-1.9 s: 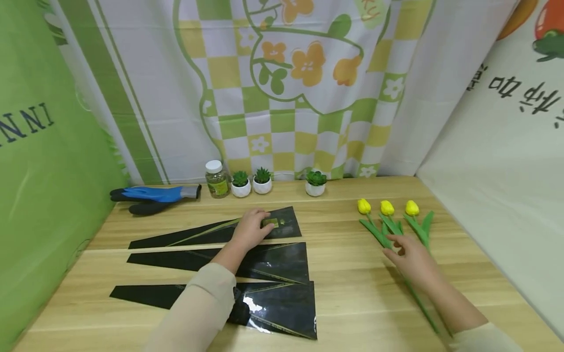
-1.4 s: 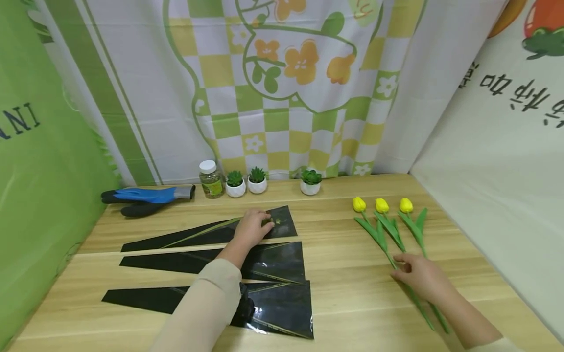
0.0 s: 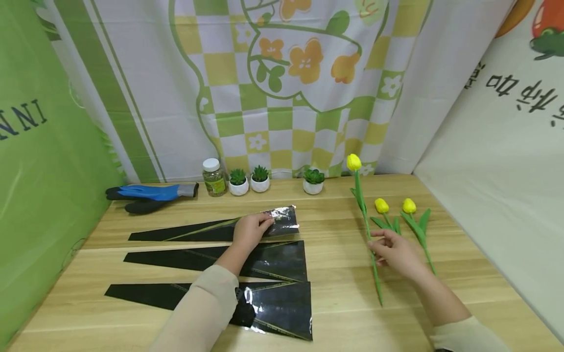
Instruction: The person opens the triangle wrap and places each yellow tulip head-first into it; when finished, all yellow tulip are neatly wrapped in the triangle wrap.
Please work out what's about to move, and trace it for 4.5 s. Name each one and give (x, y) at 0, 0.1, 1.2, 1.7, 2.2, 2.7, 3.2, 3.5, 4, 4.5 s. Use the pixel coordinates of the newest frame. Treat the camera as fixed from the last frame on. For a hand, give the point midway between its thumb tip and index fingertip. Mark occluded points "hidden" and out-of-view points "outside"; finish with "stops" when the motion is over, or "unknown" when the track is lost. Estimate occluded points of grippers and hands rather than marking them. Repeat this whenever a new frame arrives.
yellow tulip: (366, 218) (364, 212) (335, 207) (319, 210) (318, 211) (316, 216) stops
right hand: (371, 237) (367, 232) (323, 212) (307, 218) (303, 219) (304, 222) (313, 221) (331, 212) (333, 211) (331, 216)

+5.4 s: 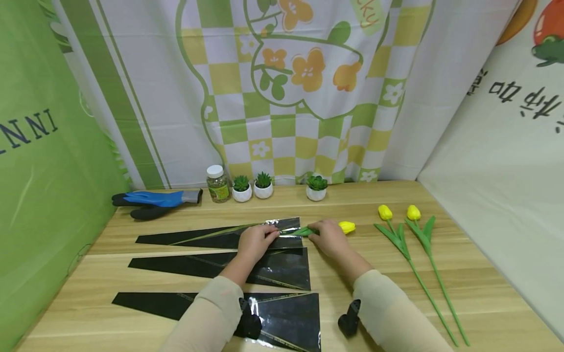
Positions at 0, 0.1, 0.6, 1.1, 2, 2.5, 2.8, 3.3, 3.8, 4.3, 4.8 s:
yellow tulip: (294, 233) (294, 233) (293, 232) (293, 233) (269, 232) (254, 232) (247, 233) (242, 234) (238, 235) (238, 235) (237, 225)
right hand: (312, 230) (313, 230) (341, 216) (351, 224) (327, 225) (311, 228) (306, 228) (302, 230) (298, 232) (315, 232) (366, 244)

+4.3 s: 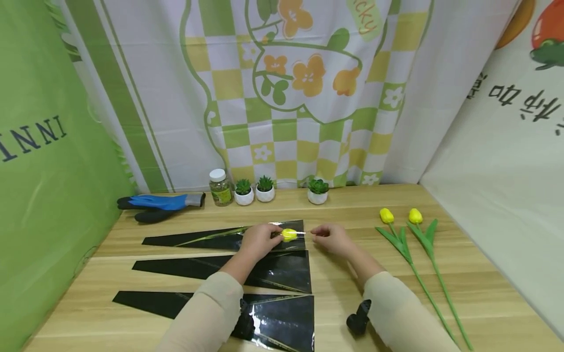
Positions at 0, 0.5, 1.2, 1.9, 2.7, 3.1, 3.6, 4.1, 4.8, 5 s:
yellow tulip: (240, 238) (239, 228) (237, 219) stops
yellow tulip: (410, 261) (410, 261) (410, 261) (411, 264) (382, 250) (365, 228) (355, 227) (354, 228) (357, 229) (365, 229)
black triangular flower wrap: (239, 239) (238, 230) (236, 222) stops
left hand: (288, 234) (286, 226) (284, 218) (284, 215) (288, 251) (291, 266) (292, 265) (292, 264) (291, 258) (290, 256)
right hand: (316, 235) (367, 247) (416, 268) (417, 273) (387, 255) (366, 236) (354, 233) (353, 235) (355, 234) (360, 233)

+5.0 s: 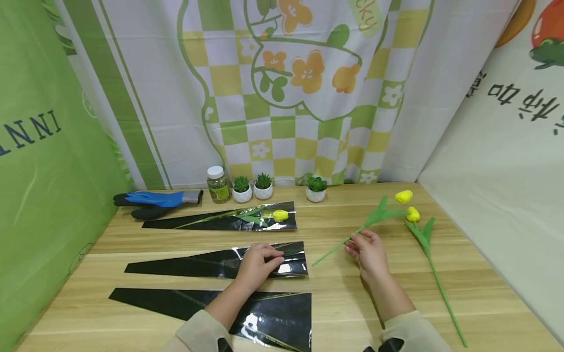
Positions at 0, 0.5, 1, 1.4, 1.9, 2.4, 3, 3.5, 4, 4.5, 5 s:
yellow tulip: (363, 228) (361, 230) (332, 236) (324, 238) (323, 247) (322, 248) (323, 248) (323, 249) (311, 255) (293, 257) (294, 259)
right hand: (357, 232) (351, 234) (324, 242) (317, 244) (322, 250) (326, 248) (339, 241) (341, 246) (330, 253) (315, 256) (336, 243)

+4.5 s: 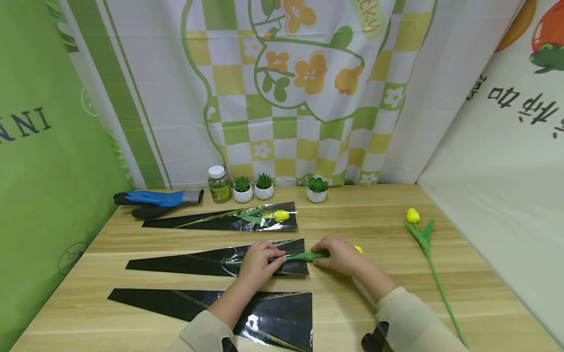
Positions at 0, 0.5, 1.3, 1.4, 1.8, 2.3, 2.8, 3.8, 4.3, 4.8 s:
yellow tulip: (294, 257) (295, 259) (293, 258) (290, 258) (272, 258) (257, 258) (246, 258) (238, 260) (235, 256) (233, 250)
right hand: (316, 256) (337, 244) (351, 253) (348, 253) (330, 252) (316, 252) (307, 253) (300, 256) (322, 249) (352, 246)

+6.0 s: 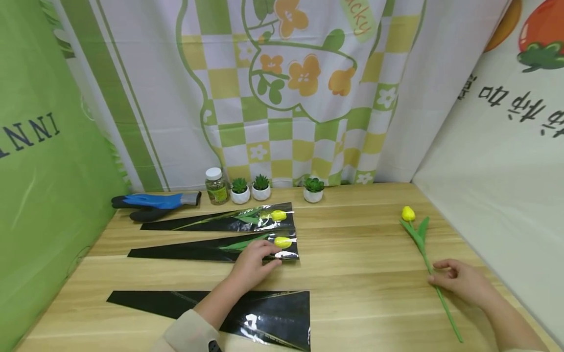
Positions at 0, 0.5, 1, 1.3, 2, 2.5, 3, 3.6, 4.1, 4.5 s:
yellow tulip: (426, 260) (426, 260) (428, 258) (428, 257) (396, 242) (375, 242) (347, 252) (334, 257) (330, 260) (331, 265)
black triangular flower wrap: (231, 312) (231, 312) (231, 303) (230, 297) stops
left hand: (286, 255) (300, 296) (301, 298) (300, 291) (299, 279) stops
right hand: (432, 268) (430, 272) (434, 271) (431, 268) (396, 252) (364, 251) (337, 258) (323, 265) (321, 268) (325, 274)

